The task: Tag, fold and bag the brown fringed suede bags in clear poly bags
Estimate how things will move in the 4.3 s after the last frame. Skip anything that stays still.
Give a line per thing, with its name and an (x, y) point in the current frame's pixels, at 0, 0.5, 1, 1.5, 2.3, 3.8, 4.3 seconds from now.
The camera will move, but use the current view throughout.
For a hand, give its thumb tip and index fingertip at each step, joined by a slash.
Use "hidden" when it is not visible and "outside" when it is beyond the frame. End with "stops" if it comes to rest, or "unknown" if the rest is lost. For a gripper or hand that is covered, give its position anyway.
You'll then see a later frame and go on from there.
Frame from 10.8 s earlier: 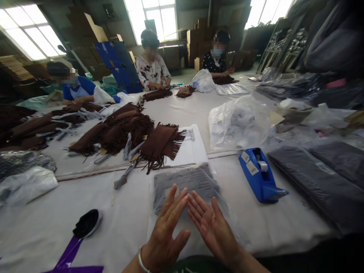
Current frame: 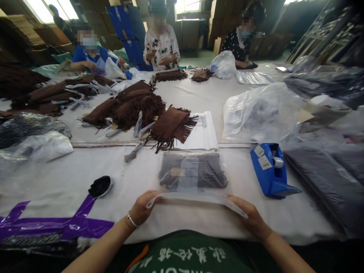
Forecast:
clear poly bag packed with grey items: (193, 177) (191, 191) (196, 190) (194, 190) (195, 190) (187, 196) (190, 194)
strip of clear tape: hidden hidden hidden hidden (298, 197) (172, 185) (166, 185)
left hand: (157, 201)/(163, 196) (152, 182)/(152, 184) (190, 185)/(188, 187) (191, 185)/(186, 185) (189, 184)/(186, 186) (164, 186)/(161, 189) (164, 186)/(162, 190)
right hand: (233, 209)/(224, 202) (227, 196)/(226, 203) (234, 194)/(236, 205) unknown

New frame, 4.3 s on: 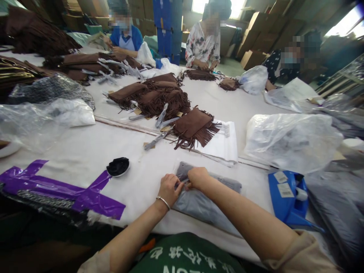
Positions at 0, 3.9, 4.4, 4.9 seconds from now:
bundle of brown fringed suede bags: hidden (139, 93) (137, 94) (195, 111)
left hand: (182, 183)/(179, 186) (136, 96)/(134, 99) (128, 89)/(128, 90) (183, 135)/(189, 124)

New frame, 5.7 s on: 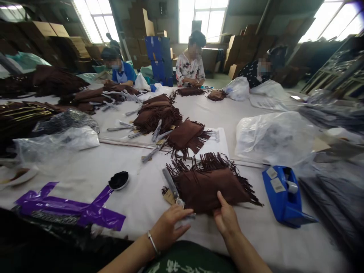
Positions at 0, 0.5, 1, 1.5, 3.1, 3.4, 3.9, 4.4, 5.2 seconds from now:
bundle of brown fringed suede bags: (210, 188) (216, 174) (211, 152) (207, 193) (212, 195) (212, 194) (206, 195) (204, 199) (211, 199)
left hand: (189, 224)/(192, 209) (191, 206)/(193, 191) (171, 162)/(171, 157) (173, 201)/(174, 197) (197, 219)/(196, 229) (172, 219)/(174, 222) (179, 197)/(181, 199) (174, 189)/(173, 181) (176, 183)/(177, 179)
right hand: (219, 191)/(218, 188) (222, 182)/(228, 174) (212, 167)/(222, 158) (214, 207)/(210, 206) (192, 209)/(187, 207) (191, 224)/(186, 205) (194, 220)/(184, 212) (191, 227)/(181, 216) (192, 206)/(187, 194)

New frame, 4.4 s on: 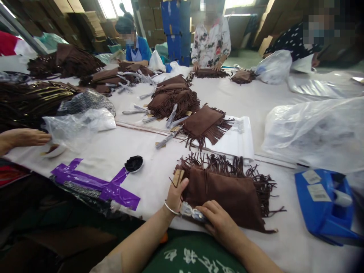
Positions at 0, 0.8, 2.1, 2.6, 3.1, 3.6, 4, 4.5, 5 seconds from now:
bundle of brown fringed suede bags: (223, 196) (231, 196) (231, 195) (226, 192) (236, 194) (238, 195) (219, 194) (223, 195) (228, 186)
left hand: (190, 181)/(188, 171) (193, 174)/(193, 170) (208, 195)/(214, 188) (248, 222)/(263, 217) (251, 225)/(274, 227) (230, 209)/(250, 210) (185, 166)/(182, 163) (207, 157)/(204, 165) (233, 161)/(234, 168)
right hand: (205, 221)/(195, 209) (208, 201)/(203, 188) (228, 210)/(221, 202) (299, 243)/(273, 235) (302, 205)/(262, 189) (298, 198)/(268, 181) (231, 202)/(233, 184) (272, 179)/(259, 186) (242, 163)/(233, 168)

